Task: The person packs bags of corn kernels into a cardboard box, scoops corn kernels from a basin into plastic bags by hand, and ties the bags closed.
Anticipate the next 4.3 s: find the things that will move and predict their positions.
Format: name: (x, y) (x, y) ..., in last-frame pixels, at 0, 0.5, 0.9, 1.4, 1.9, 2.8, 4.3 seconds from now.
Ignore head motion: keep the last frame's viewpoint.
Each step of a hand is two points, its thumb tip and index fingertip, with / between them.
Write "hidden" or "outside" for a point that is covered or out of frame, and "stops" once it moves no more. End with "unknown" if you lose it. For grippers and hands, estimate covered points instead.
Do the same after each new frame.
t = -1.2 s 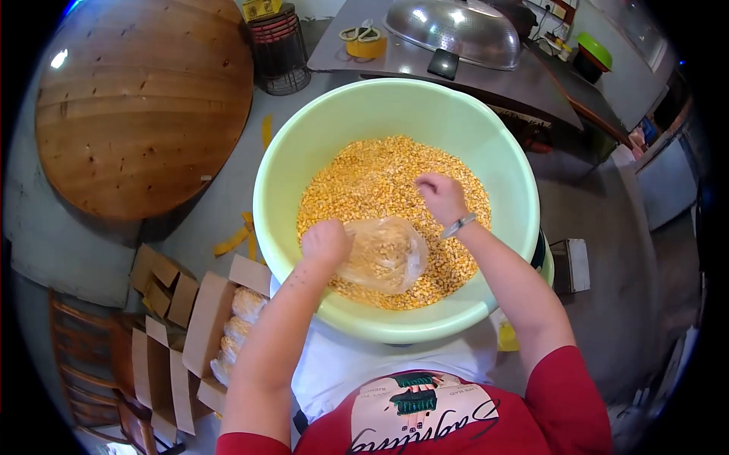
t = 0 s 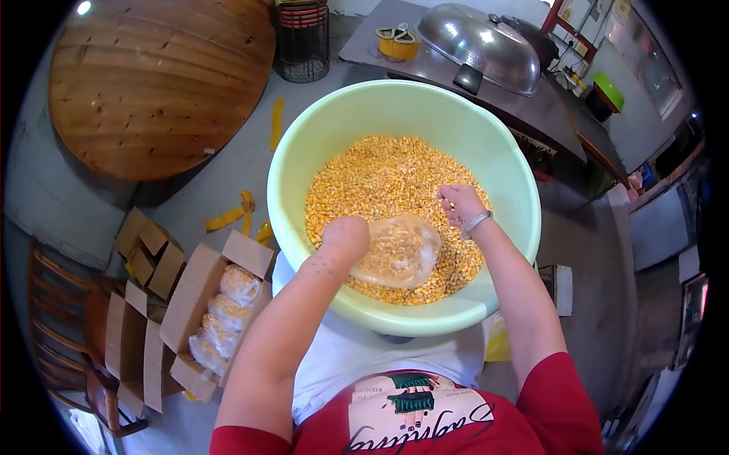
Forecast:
right hand: (441, 188)/(441, 198) (392, 238)/(394, 247) (408, 236)/(401, 238) (436, 228)/(442, 224) (430, 229)/(437, 231) (398, 230)/(414, 241) (433, 229)/(437, 227)

